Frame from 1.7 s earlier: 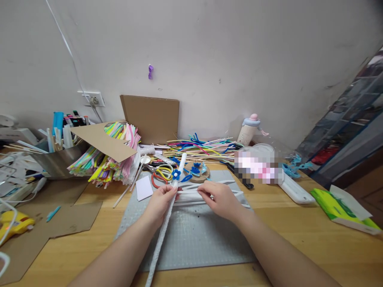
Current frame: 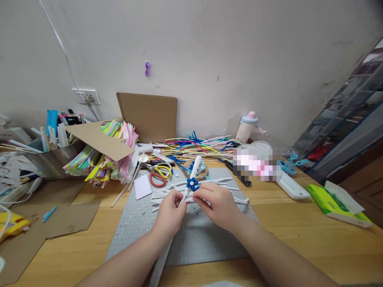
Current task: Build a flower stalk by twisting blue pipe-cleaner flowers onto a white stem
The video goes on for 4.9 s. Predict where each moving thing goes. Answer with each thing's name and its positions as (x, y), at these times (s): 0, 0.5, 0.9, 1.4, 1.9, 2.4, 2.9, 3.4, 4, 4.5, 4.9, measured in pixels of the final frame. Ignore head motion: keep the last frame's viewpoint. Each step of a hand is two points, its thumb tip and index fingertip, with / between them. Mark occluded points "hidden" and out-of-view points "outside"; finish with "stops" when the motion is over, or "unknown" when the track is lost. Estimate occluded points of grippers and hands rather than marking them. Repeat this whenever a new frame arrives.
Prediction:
white stem with dark blue flower: (183, 201) (183, 202) (185, 200) (187, 197) (209, 222) (198, 199) (188, 189) (218, 239) (186, 184) (170, 202) (165, 201)
white pipe cleaner: (217, 200) (216, 201) (219, 201) (219, 201) (206, 217) (202, 206) (260, 214) (218, 213) (203, 198) (199, 206) (198, 186)
left hand: (188, 201)/(185, 200) (189, 203)/(185, 199) (190, 199)/(186, 201) (189, 199)/(186, 204) (202, 230)/(204, 238) (201, 206)/(191, 207) (189, 193)/(185, 196) (205, 238)/(209, 245) (195, 184)/(186, 187) (182, 190)/(179, 194) (174, 177)/(174, 181)
right hand: (197, 198)/(195, 200) (195, 199)/(194, 200) (194, 197)/(196, 202) (195, 200)/(195, 203) (214, 210)/(217, 220) (203, 209)/(202, 214) (214, 224)/(204, 220) (210, 205)/(207, 212) (202, 202)/(201, 212) (191, 207)/(190, 212) (205, 183)/(203, 193)

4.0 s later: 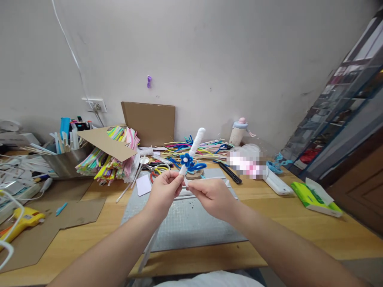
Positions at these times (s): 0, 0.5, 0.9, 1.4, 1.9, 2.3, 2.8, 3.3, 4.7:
white stem with dark blue flower: (181, 175) (169, 192) (165, 194) (165, 196) (166, 196) (169, 198) stops
white pipe cleaner: (194, 187) (192, 196) (193, 182) (189, 184) (189, 184) (183, 184) (182, 185) (181, 185) hidden
light blue pipe-cleaner flower: hidden hidden hidden (198, 165) (200, 168) (191, 174) (190, 177) (198, 180) (181, 186)
left hand: (187, 174)/(181, 178) (178, 182)/(176, 186) (173, 173)/(172, 177) (172, 176)/(170, 179) (171, 176)/(169, 179) (175, 178)/(171, 181) stops
right hand: (193, 189)/(193, 198) (186, 196)/(185, 201) (198, 179)/(198, 188) (195, 168)/(200, 170) (200, 164)/(197, 167) (191, 174)/(189, 175) (191, 174)/(188, 178) (198, 176)/(196, 182) (180, 185)/(180, 181)

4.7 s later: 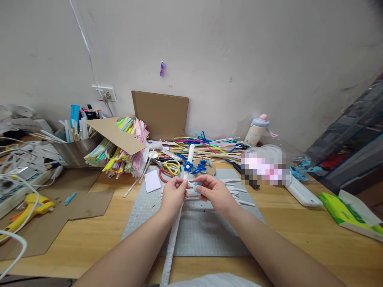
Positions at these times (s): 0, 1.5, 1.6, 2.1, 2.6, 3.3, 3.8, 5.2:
light blue pipe-cleaner flower: (196, 188) (186, 177) (187, 177) (185, 177) (190, 182) (191, 182) (191, 182) (195, 179)
left hand: (189, 179)/(185, 182) (193, 183)/(190, 183) (193, 183)/(190, 183) (189, 183)/(187, 181) (196, 185)/(192, 186) (195, 187)/(191, 185) (193, 189)/(191, 186) (190, 186)/(188, 183)
right hand: (196, 187)/(194, 182) (190, 177)/(192, 176) (190, 178)/(193, 176) (196, 181)/(198, 191) (191, 179)/(194, 183) (193, 179)/(195, 185) (192, 180)/(194, 185) (197, 178)/(199, 186)

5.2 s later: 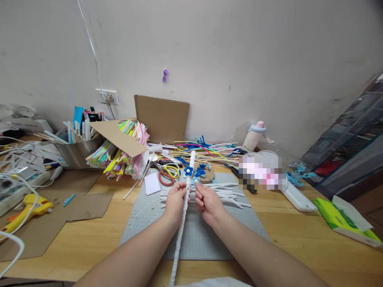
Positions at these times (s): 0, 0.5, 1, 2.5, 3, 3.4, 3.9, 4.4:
white stem with dark blue flower: (186, 204) (188, 204) (189, 204) (187, 204) (184, 201) (185, 200) (183, 197) (193, 176)
white pipe cleaner: hidden hidden hidden hidden hidden (197, 183) (197, 183) (200, 194)
light blue pipe-cleaner flower: (195, 182) (193, 182) (193, 181) (191, 181) (189, 178) (188, 176) (189, 173) (199, 174)
left hand: (190, 188)/(188, 185) (194, 187)/(190, 186) (195, 186)/(191, 186) (193, 184)/(190, 185) (190, 183)/(188, 182) (189, 185)/(187, 182) (189, 181)/(187, 179) (197, 178)/(195, 177)
right hand: (197, 181)/(199, 189) (194, 182)/(196, 188) (194, 180)/(196, 186) (197, 179)/(195, 185) (195, 185)/(192, 190) (200, 181)/(196, 182) (202, 186)/(197, 187) (206, 201)/(203, 205)

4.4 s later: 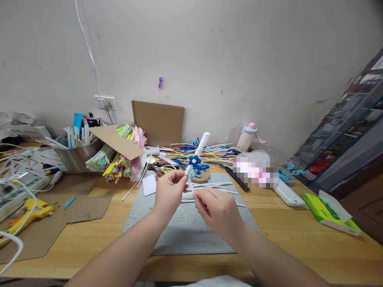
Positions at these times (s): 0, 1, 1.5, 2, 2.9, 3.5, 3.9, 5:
white stem with dark blue flower: (186, 175) (190, 172) (192, 173) (192, 174) (185, 188) (193, 192) (193, 197) (190, 200)
white pipe cleaner: (193, 191) (199, 188) (203, 183) (206, 182) (207, 175) (216, 211) (213, 220) (215, 209)
left hand: (190, 177)/(188, 176) (193, 176)/(192, 176) (192, 178)/(193, 179) (194, 179)/(192, 179) (200, 176)/(192, 180) (200, 176)/(197, 178) (199, 180)/(196, 181) (195, 178)/(191, 181)
right hand: (198, 197)/(195, 201) (206, 193)/(206, 202) (211, 189)/(212, 196) (215, 186)/(215, 194) (201, 175)/(198, 177) (200, 173)/(198, 174) (197, 177)/(197, 179) (195, 179)/(195, 182)

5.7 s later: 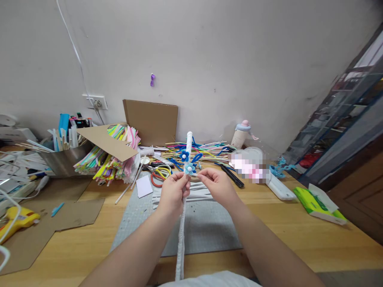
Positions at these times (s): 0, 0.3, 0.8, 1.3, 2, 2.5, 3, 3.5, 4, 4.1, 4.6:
white stem with dark blue flower: (184, 195) (180, 172) (187, 168) (207, 197) (188, 173) (208, 208) (187, 184) (193, 194) (202, 194) (203, 195) (201, 209)
white pipe cleaner: (197, 183) (198, 180) (221, 188) (204, 183) (190, 185) (203, 196) (178, 231) (200, 220) (207, 211) (209, 212) (213, 226)
light blue pipe-cleaner flower: (189, 168) (188, 161) (193, 170) (209, 204) (194, 174) (214, 216) (191, 167) (188, 170) (196, 172) (196, 173) (187, 185)
left hand: (192, 174)/(190, 177) (189, 167)/(185, 167) (185, 171)/(189, 171) (199, 197)/(199, 200) (190, 178)/(188, 179) (205, 210)/(205, 212) (193, 174)/(189, 174) (193, 177)/(191, 177) (200, 178)/(196, 180) (201, 178)/(197, 181) (175, 169)/(173, 172)
right hand: (198, 175)/(196, 178) (203, 180)/(198, 182) (205, 190)/(203, 198) (206, 176)/(201, 179) (201, 194)/(198, 196) (205, 190)/(202, 193) (195, 179)/(193, 184) (191, 180)/(190, 182) (197, 178)/(195, 183) (196, 178)/(195, 184) (190, 193)/(187, 200)

